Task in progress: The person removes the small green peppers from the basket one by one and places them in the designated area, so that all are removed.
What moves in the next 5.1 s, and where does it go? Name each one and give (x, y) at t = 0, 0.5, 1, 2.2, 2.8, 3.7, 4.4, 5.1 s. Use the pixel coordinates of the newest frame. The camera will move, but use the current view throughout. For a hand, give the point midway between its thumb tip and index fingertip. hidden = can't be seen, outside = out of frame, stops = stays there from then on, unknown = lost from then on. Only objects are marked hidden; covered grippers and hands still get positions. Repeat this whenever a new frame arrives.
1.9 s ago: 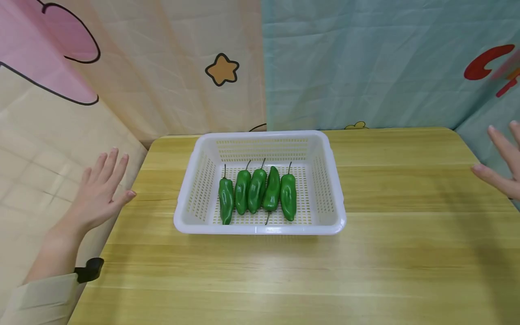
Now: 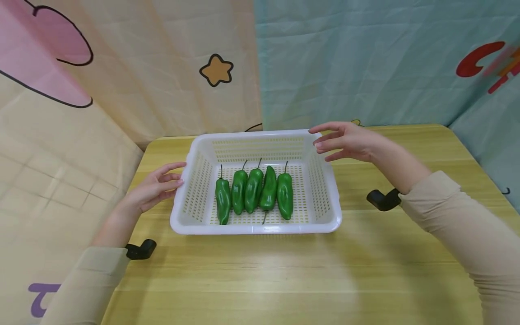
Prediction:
green pepper: (285, 195) (285, 195) (285, 195) (285, 195) (285, 196) (282, 190) (277, 184) (280, 175)
right hand: (313, 139) (287, 142) (274, 154) (279, 180) (277, 185) (275, 178) (271, 171) (275, 160)

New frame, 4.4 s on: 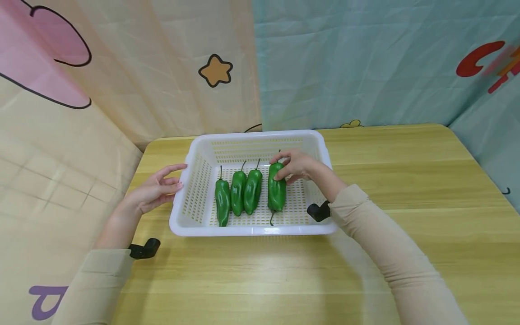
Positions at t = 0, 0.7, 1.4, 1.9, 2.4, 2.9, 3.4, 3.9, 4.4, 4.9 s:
green pepper: (277, 185) (280, 176) (292, 165) (306, 162) (316, 161) (327, 159) (336, 157) (346, 159) (347, 165) (346, 170)
right hand: (271, 172) (274, 161) (289, 148) (302, 143) (314, 143) (324, 140) (335, 139) (344, 142) (346, 149) (343, 155)

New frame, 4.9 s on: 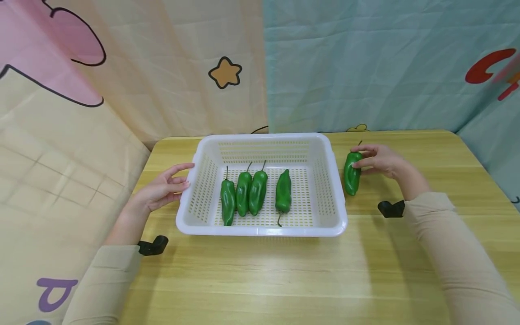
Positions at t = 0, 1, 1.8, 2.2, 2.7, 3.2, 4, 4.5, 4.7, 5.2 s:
right hand: (349, 159) (350, 162) (350, 161) (350, 161) (351, 152) (350, 144) (322, 141) (303, 144) (296, 145) (281, 155)

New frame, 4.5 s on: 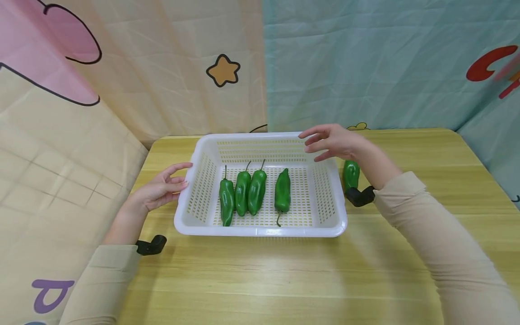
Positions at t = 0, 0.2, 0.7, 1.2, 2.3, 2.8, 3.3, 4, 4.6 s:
green pepper: (283, 191) (283, 191) (283, 191) (283, 191) (281, 193) (281, 193) (282, 193) (279, 188) (274, 184)
right hand: (302, 143) (295, 144) (280, 154) (279, 166) (273, 187) (272, 190) (272, 189) (270, 183) (267, 180)

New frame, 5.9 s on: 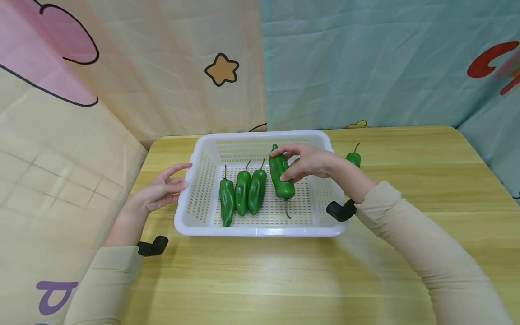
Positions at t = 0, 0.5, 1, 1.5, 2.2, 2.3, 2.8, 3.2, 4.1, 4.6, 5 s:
green pepper: (281, 175) (294, 166) (315, 161) (334, 162) (356, 161) (359, 161) (368, 161) (374, 165) (373, 170) (370, 169) (367, 168)
right hand: (275, 168) (289, 160) (311, 152) (332, 153) (353, 153) (355, 153) (365, 154) (372, 157) (370, 163) (366, 162) (365, 160)

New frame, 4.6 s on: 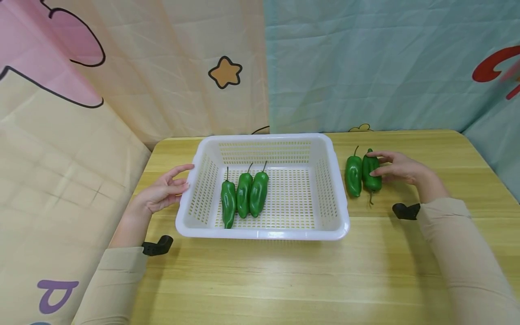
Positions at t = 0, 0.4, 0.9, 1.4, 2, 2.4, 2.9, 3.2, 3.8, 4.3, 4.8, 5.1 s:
right hand: (369, 165) (367, 164) (374, 157) (363, 146) (329, 150) (311, 151) (286, 156) (275, 159) (261, 176) (259, 183) stops

